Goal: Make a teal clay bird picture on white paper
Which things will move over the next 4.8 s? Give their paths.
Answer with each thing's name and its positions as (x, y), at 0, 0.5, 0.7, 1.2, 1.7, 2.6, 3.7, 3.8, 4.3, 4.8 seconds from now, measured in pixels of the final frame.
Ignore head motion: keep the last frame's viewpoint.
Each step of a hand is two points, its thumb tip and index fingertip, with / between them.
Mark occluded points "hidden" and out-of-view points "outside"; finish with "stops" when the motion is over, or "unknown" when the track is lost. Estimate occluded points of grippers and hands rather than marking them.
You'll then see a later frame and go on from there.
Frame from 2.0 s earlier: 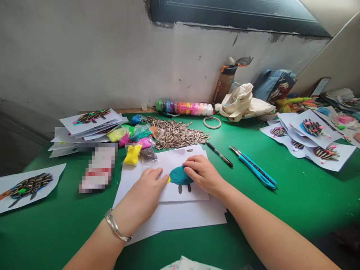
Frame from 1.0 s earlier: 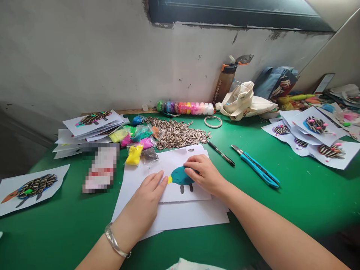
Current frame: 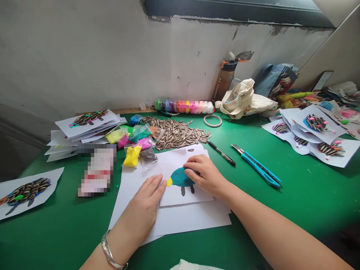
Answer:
left hand: (156, 196)/(168, 183) (155, 198)/(170, 182) (160, 199)/(174, 188) (170, 200)/(175, 188) (171, 202)/(175, 184) (171, 203)/(172, 185) (171, 204)/(172, 185) (171, 205)/(172, 185) (170, 207)/(172, 188) (169, 206)/(170, 184)

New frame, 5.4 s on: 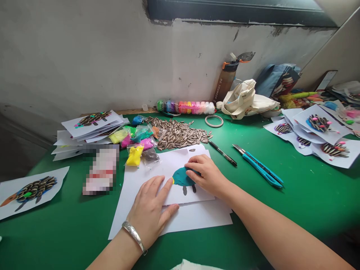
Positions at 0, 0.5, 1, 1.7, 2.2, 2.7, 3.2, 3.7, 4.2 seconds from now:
dark sunflower seed: (192, 150) (192, 150) (192, 150) (192, 150) (192, 150) (192, 150) (191, 149) (190, 168) (195, 189)
left hand: (174, 201)/(173, 181) (174, 202)/(173, 181) (182, 204)/(180, 180) (184, 198)/(178, 174) (183, 196)/(178, 173) (182, 195)/(178, 172) (174, 192)/(172, 170) (175, 195)/(180, 188) (184, 205)/(190, 193)
right hand: (188, 171)/(184, 170) (188, 171)/(184, 170) (188, 171)/(184, 170) (187, 171)/(184, 170) (188, 171)/(184, 171) (189, 169)/(184, 166) (194, 150)/(189, 152) (194, 168)/(190, 172) (203, 188)/(198, 192)

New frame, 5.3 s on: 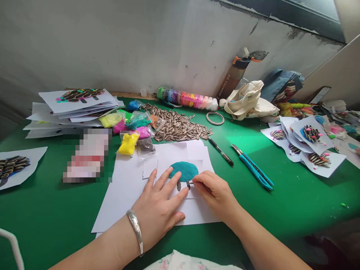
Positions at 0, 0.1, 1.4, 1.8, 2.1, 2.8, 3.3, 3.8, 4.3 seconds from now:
dark sunflower seed: (191, 183) (192, 183) (179, 186) (179, 187) (178, 189) (177, 192) (177, 190) (178, 187) (178, 185)
left hand: (184, 210)/(189, 190) (185, 211)/(188, 192) (173, 198)/(175, 193) (174, 199)/(176, 192) (174, 197)/(176, 191) (175, 200)/(176, 192) (175, 200)/(177, 191) (176, 200)/(177, 191) (176, 203)/(176, 193)
right hand: (198, 182)/(193, 185) (198, 183)/(193, 185) (185, 183)/(183, 188) (187, 186)/(184, 191) (186, 191)/(183, 196) (184, 195)/(183, 204) (178, 191)/(180, 201) (178, 188)/(179, 199) (184, 187)/(181, 193)

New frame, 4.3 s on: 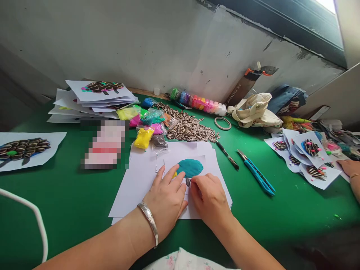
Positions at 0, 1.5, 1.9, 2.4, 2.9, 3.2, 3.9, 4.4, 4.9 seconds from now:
white paper card with teal clay bird: (187, 171) (187, 171) (187, 170) (187, 169) (187, 166) (186, 165) (184, 164) (184, 164) (181, 164)
dark sunflower seed: (190, 180) (191, 185) (203, 177) (208, 176) (207, 175) (206, 175) (203, 175) (212, 161) (205, 169)
left hand: (187, 196)/(186, 188) (187, 195)/(187, 187) (189, 196)/(192, 184) (191, 195)/(193, 181) (192, 194)/(194, 176) (194, 194)/(192, 175) (196, 197)/(195, 177) (196, 198)/(196, 178) (190, 195)/(192, 173)
right hand: (195, 183)/(192, 188) (195, 188)/(193, 195) (209, 179)/(205, 182) (213, 177)/(210, 179) (211, 177)/(209, 179) (210, 177)/(208, 179) (207, 177)/(205, 178) (216, 162)/(214, 163) (210, 171)/(208, 173)

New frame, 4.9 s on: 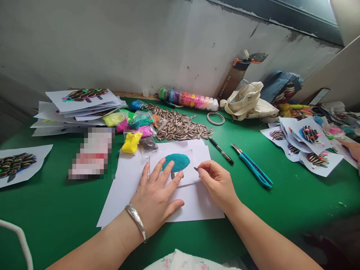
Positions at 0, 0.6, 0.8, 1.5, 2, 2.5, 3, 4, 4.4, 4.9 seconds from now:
dark sunflower seed: (196, 169) (191, 171) (191, 171) (190, 171) (190, 171) (189, 172) (188, 172) (185, 173) (185, 175) (184, 172)
right hand: (200, 170)/(199, 173) (196, 173)/(192, 174) (195, 173)/(191, 174) (195, 173)/(191, 174) (195, 172)/(192, 174) (194, 175)/(190, 175) (193, 171)/(191, 176) (189, 174)/(189, 180) (190, 175)/(189, 182) (189, 172)/(187, 178)

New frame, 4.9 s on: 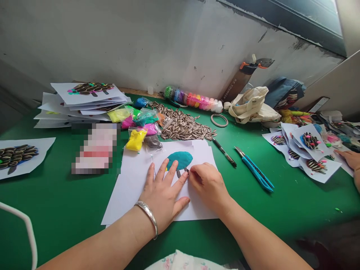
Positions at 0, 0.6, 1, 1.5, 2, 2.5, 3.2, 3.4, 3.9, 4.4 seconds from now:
dark sunflower seed: (188, 172) (190, 172) (192, 172) (189, 174) (187, 175) (186, 173) (184, 173) stops
left hand: (190, 197)/(187, 174) (190, 196)/(188, 174) (190, 197)/(187, 171) (190, 196)/(187, 173) (190, 196)/(185, 171) (189, 195)/(183, 169) (187, 193)/(181, 167) (182, 192)/(178, 172) stops
right hand: (194, 172)/(192, 178) (194, 174)/(193, 181) (196, 173)/(195, 178) (195, 175)/(194, 181) (189, 175)/(190, 183) (190, 175)/(189, 182) (189, 175)/(187, 181) (189, 175)/(187, 183) (186, 173)/(184, 182) (187, 176)/(186, 184)

